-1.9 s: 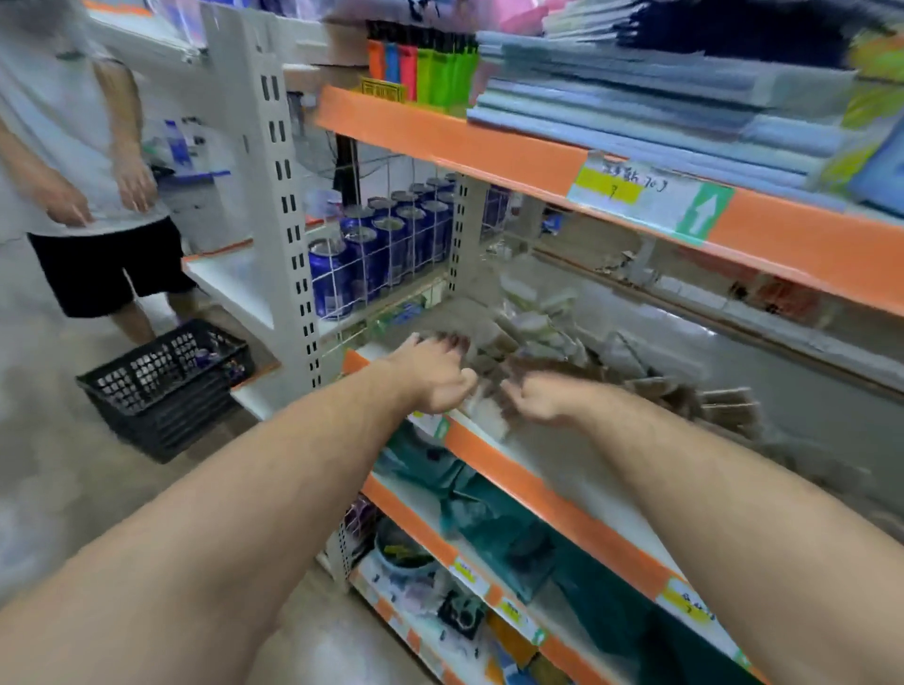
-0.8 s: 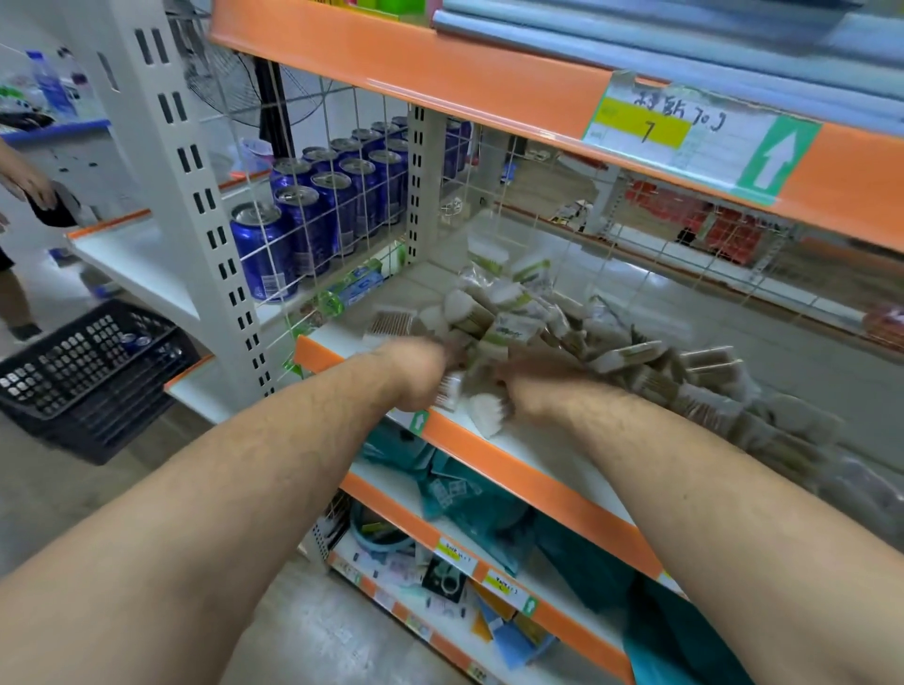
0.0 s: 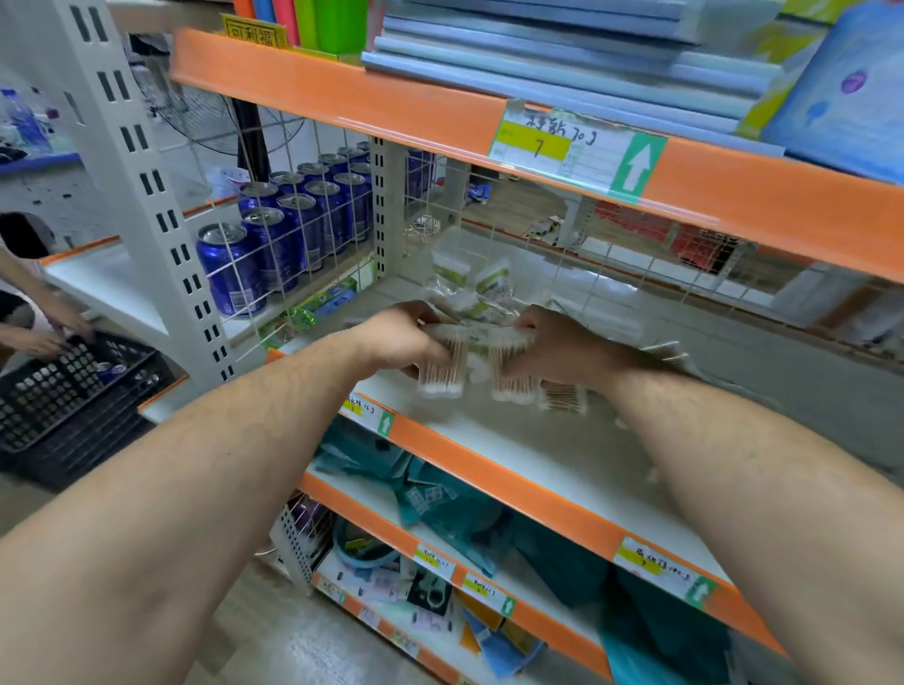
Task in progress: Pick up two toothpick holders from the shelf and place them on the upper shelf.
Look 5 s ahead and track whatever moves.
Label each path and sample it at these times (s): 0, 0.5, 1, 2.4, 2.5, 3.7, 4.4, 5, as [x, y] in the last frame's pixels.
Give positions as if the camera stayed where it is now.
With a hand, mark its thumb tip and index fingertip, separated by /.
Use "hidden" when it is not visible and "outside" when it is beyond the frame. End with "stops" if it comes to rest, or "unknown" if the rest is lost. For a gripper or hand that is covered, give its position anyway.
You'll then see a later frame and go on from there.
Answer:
clear round toothpick holder: [444, 360] [445, 376] [458, 372] outside outside outside outside outside
clear round toothpick holder: [513, 366] [516, 376] [523, 380] hidden hidden outside outside outside
left hand: [447, 363]/[445, 329] [475, 363]/[484, 341] [462, 366]/[466, 335] outside outside outside outside outside
right hand: [499, 368]/[508, 329] [491, 366]/[496, 331] [519, 362]/[510, 353] outside unknown

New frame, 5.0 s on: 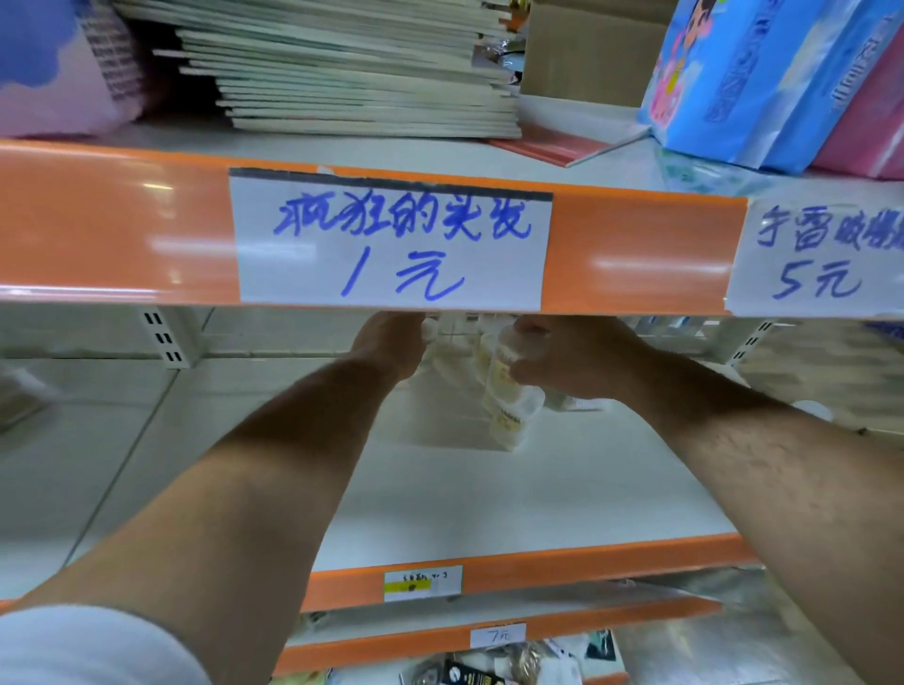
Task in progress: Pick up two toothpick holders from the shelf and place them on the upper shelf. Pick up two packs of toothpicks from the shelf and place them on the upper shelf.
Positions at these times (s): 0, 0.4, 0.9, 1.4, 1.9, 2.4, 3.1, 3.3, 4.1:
clear round toothpick holder: [428, 339] [429, 333] [406, 336] [406, 336] [406, 336] [406, 336] hidden hidden hidden
clear round toothpick holder: [507, 367] [500, 367] [435, 379] [411, 380] [404, 372] [405, 369] [390, 398] [390, 398] hidden
left hand: [430, 328]/[426, 312] [427, 334]/[425, 325] [372, 368]/[370, 328] [333, 403]/[327, 347] [335, 400]/[328, 346] [337, 401]/[330, 346] [377, 379]/[372, 320] [337, 404]/[327, 334] outside
right hand: [509, 371]/[525, 340] [498, 374]/[508, 338] [430, 379]/[444, 342] [413, 369]/[424, 358] [410, 365]/[418, 348] [411, 366]/[422, 334] [405, 381]/[430, 336] [377, 403]/[403, 347] outside

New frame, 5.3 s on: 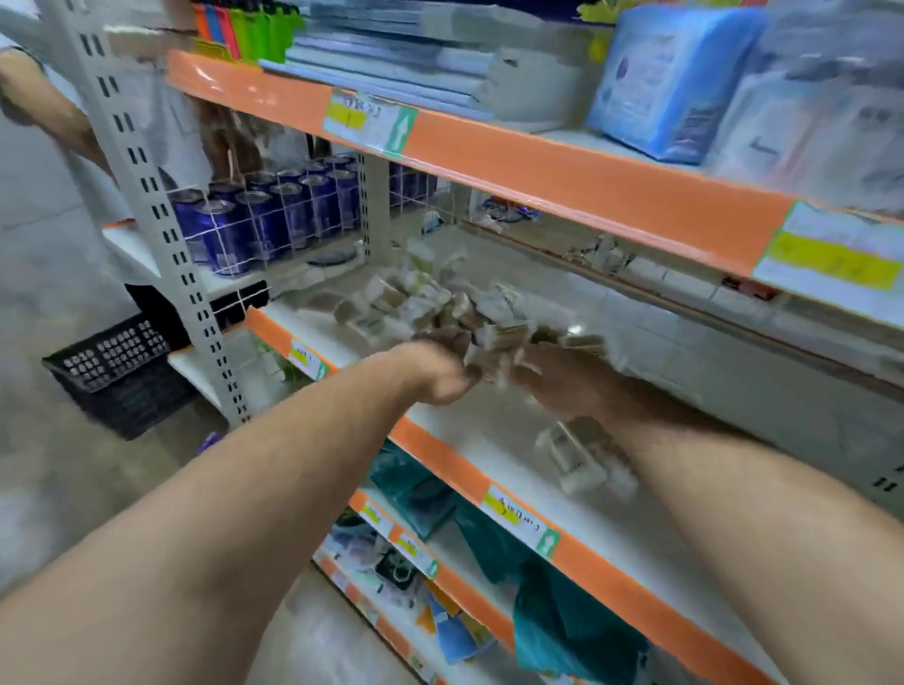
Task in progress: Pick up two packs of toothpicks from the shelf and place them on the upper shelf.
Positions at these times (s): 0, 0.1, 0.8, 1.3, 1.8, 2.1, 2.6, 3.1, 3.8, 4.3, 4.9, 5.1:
toothpick pack with green label: hidden hidden [512, 326] [504, 322] [510, 324] [514, 323] [519, 341] [643, 429] hidden hidden hidden outside
toothpick pack with green label: hidden hidden [572, 336] [557, 347] [566, 364] [580, 363] [584, 356] [718, 460] hidden hidden hidden hidden
left hand: [478, 363]/[463, 340] [487, 354]/[477, 332] [497, 329]/[497, 322] [506, 293]/[510, 295] [492, 318]/[523, 284] [498, 321]/[531, 276] [507, 328]/[540, 303] [636, 412]/[685, 407] unknown
right hand: [509, 365]/[516, 366] [526, 362]/[544, 363] [558, 370]/[562, 372] [566, 340]/[560, 333] [584, 366]/[568, 314] [588, 365]/[584, 341] [580, 356]/[589, 338] [721, 457]/[742, 438] unknown

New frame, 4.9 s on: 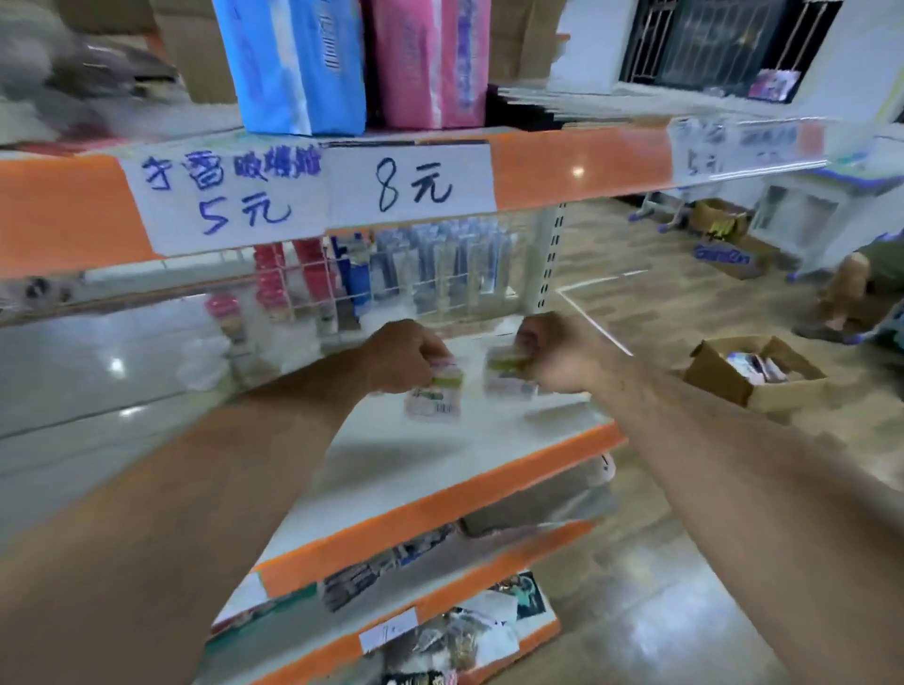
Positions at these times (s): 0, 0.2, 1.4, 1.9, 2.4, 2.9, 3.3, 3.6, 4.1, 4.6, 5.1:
toothpick pack with green label: [435, 390] [408, 379] [416, 362] [401, 347] [401, 347] [401, 347] hidden hidden hidden hidden hidden
toothpick pack with green label: [510, 370] [487, 345] [480, 345] [431, 376] [412, 378] stops
left hand: [425, 376]/[448, 362] [416, 357]/[414, 355] [401, 360]/[408, 340] [359, 331]/[351, 300] [353, 330]/[343, 300] [353, 333]/[344, 297] [382, 325]/[363, 300] [392, 322]/[376, 290] [380, 342]/[362, 299] [278, 475]/[237, 413] outside
right hand: [523, 364]/[526, 363] [495, 342]/[500, 336] [491, 344]/[483, 333] [437, 375]/[428, 362] [415, 372]/[416, 358] [413, 372]/[416, 345] [400, 326]/[407, 306] [412, 320]/[422, 308] [409, 338]/[415, 325] [324, 450]/[332, 411] outside

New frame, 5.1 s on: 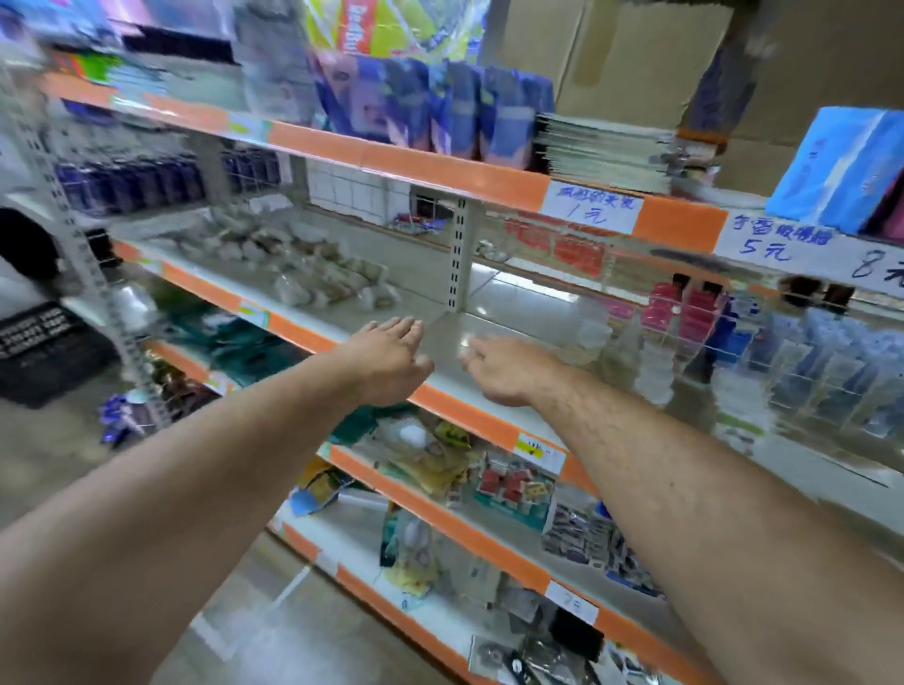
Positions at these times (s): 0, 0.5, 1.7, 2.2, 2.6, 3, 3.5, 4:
left hand: [426, 353]/[420, 316] [164, 323]/[159, 291] [191, 226]/[189, 212] [246, 222]/[257, 211] [258, 234]/[272, 233] [250, 261]/[271, 264] [261, 260]/[276, 255] [262, 261]/[262, 256]
right hand: [459, 350]/[470, 337] [195, 324]/[226, 329] [216, 233]/[233, 244] [256, 219]/[271, 232] [287, 231]/[299, 241] [308, 252]/[317, 256] [329, 282]/[332, 286] [324, 278]/[335, 273]

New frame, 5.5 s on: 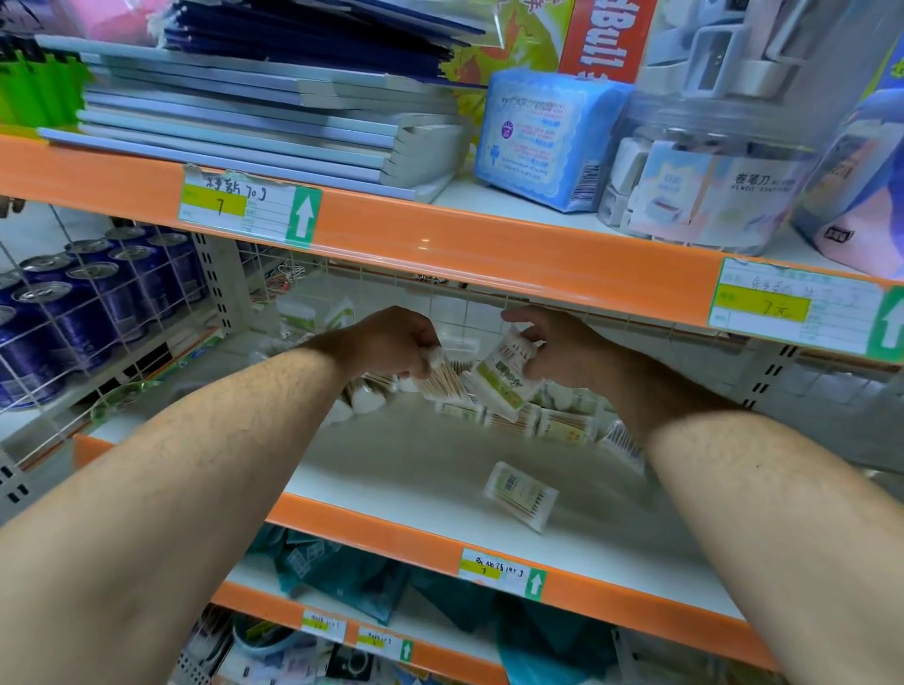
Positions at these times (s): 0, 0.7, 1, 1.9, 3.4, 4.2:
toothpick pack with green label: [444, 379] [440, 381] [444, 388] [430, 367] [590, 471] outside
toothpick pack with green label: [506, 374] [517, 363] [512, 368] [514, 368] [688, 527] hidden
left hand: [422, 374]/[434, 356] [419, 380]/[445, 366] [434, 369]/[446, 358] [410, 379]/[428, 345] [587, 452]/[602, 433] outside
right hand: [528, 377]/[500, 317] [529, 375]/[536, 356] [529, 372]/[520, 341] [510, 366]/[522, 350] [713, 508]/[714, 512] unknown

